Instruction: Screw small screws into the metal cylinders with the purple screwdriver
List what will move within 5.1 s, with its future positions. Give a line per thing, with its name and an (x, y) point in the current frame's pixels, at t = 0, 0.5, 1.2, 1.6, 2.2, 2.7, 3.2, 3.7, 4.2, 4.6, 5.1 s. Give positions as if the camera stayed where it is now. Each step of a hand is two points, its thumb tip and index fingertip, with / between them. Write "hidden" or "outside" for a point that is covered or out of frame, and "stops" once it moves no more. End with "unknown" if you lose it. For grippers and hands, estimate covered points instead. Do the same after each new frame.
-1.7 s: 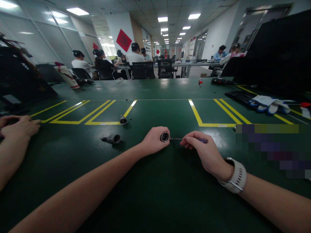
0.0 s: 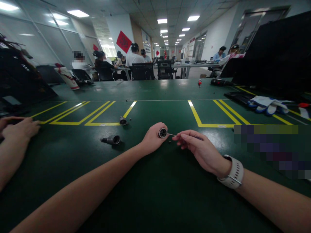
purple screwdriver: (185, 137) (185, 138) (186, 137) (193, 137) (192, 139) (194, 138) (196, 135) (181, 149) (186, 136) (189, 138) (188, 141)
metal cylinder: (162, 133) (164, 135) (163, 136) (162, 134) (162, 134) (162, 134) (162, 133) (165, 136) stops
right hand: (182, 135)/(178, 136) (183, 136)/(178, 137) (185, 135)/(181, 137) (187, 135)/(185, 137) (186, 136)/(183, 139) (188, 134)/(188, 139) (191, 133)/(188, 136) (176, 148)/(168, 149) (184, 133)/(179, 135) (181, 139)/(177, 142) (180, 141)/(175, 142)

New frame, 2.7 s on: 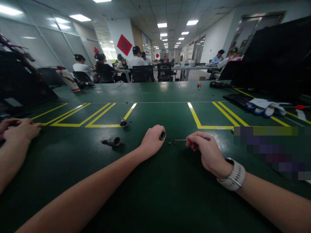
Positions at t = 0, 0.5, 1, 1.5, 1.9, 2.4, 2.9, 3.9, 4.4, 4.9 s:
purple screwdriver: (194, 140) (195, 137) (181, 150) (185, 137) (189, 139) (188, 142) (186, 138) (186, 138) (186, 139) (187, 136)
metal cylinder: (162, 135) (162, 135) (165, 137) (165, 137) (167, 140) (166, 139) (167, 140) (166, 138) (165, 139) (163, 135)
right hand: (188, 136)/(188, 141) (190, 135)/(188, 138) (176, 150)/(169, 150) (183, 135)/(179, 136) (181, 141)/(177, 144) (180, 143)/(175, 143) (184, 135)/(181, 137) (183, 134)/(180, 135) (181, 136)/(179, 138) (187, 132)/(185, 134)

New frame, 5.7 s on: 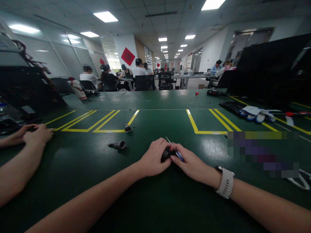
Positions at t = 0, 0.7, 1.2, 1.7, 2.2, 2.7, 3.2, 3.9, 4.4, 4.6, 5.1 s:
purple screwdriver: (176, 151) (160, 141) (183, 128) (208, 124) (211, 125) (193, 131) (192, 152) (190, 159) (191, 155) (190, 166) (182, 187)
metal cylinder: (166, 154) (154, 150) (177, 131) (204, 124) (205, 124) (185, 111) stops
metal cylinder: (119, 146) (119, 146) (120, 145) (122, 145) (135, 152) (146, 156) (160, 161) (160, 156) (161, 157) (161, 157) (161, 160)
left hand: (169, 158)/(172, 150) (134, 134)/(134, 131) (125, 137)/(124, 134) (129, 146)/(127, 144) (139, 153)/(137, 155) (180, 177)/(176, 177) (167, 168)/(166, 162) (162, 163)/(166, 153) (163, 164)/(167, 150) (164, 162)/(167, 150) (163, 160)/(168, 154)
right hand: (172, 157)/(169, 153) (155, 155)/(156, 146) (175, 133)/(179, 132) (200, 124)/(206, 124) (201, 124)/(209, 126) (193, 130)/(189, 124) (187, 139)/(190, 154) (176, 156)/(183, 171) (184, 149)/(183, 161) (180, 165)/(178, 174) (174, 184)/(172, 188)

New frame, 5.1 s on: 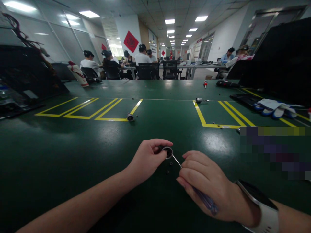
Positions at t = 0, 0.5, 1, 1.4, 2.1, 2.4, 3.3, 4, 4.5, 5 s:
purple screwdriver: (192, 184) (192, 186) (191, 188) (190, 186) (191, 186) (197, 155) (203, 174) (195, 181) (194, 183) (192, 158)
metal cylinder: (166, 152) (167, 153) (166, 152) (167, 153) (167, 153) (163, 147) (164, 144) (169, 153) (168, 154) (162, 140)
small screw: (171, 164) (171, 164) (171, 164) (171, 164) (171, 164) (170, 164) (177, 147) hidden hidden hidden
left hand: (169, 152)/(174, 145) (170, 153)/(174, 145) (170, 152)/(174, 145) (170, 152)/(174, 145) (170, 152)/(174, 146) (167, 148)/(170, 141) (167, 147)/(168, 137) (171, 154)/(176, 147) (169, 152)/(175, 147) (165, 145)/(166, 134)
right hand: (182, 180)/(180, 184) (180, 181)/(178, 185) (181, 184)/(179, 190) (180, 181)/(177, 185) (182, 181)/(178, 187) (188, 149)/(190, 166) (191, 171)/(189, 178) (183, 177)/(181, 182) (183, 180)/(181, 185) (184, 149)/(187, 164)

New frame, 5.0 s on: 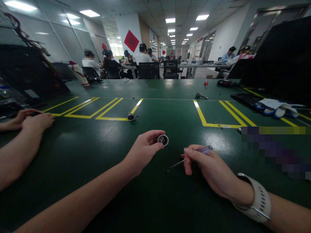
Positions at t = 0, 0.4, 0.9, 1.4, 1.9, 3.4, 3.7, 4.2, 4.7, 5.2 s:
purple screwdriver: (192, 157) (193, 162) (205, 173) (191, 178) (190, 182) (192, 133) (190, 137) (184, 133) stops
metal cylinder: (162, 140) (164, 141) (165, 144) (168, 149) (167, 151) (164, 129) (166, 130) (166, 132) stops
small screw: (168, 172) (173, 174) (171, 149) hidden hidden hidden hidden hidden hidden hidden
left hand: (166, 144)/(166, 133) (167, 146)/(167, 134) (168, 147)/(169, 137) (170, 152)/(171, 141) (170, 152)/(169, 146) (172, 131)/(168, 132) (172, 133)/(168, 134) (173, 134)/(169, 135) stops
right hand: (185, 148)/(187, 164) (180, 157)/(187, 176) (194, 171)/(190, 181) (182, 177)/(178, 183) (179, 180)/(176, 186) (191, 124)/(191, 133) (184, 131)/(180, 139) (186, 126)/(183, 133) stops

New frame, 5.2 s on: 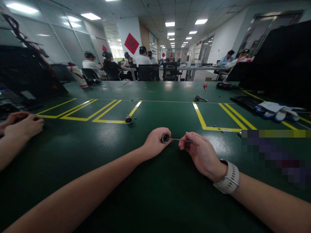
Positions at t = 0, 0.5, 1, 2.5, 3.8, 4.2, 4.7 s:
right hand: (185, 132)/(184, 140) (186, 132)/(184, 140) (185, 133)/(183, 141) (188, 133)/(187, 142) (180, 141)/(178, 149) (179, 140)/(178, 149) (180, 138)/(178, 146)

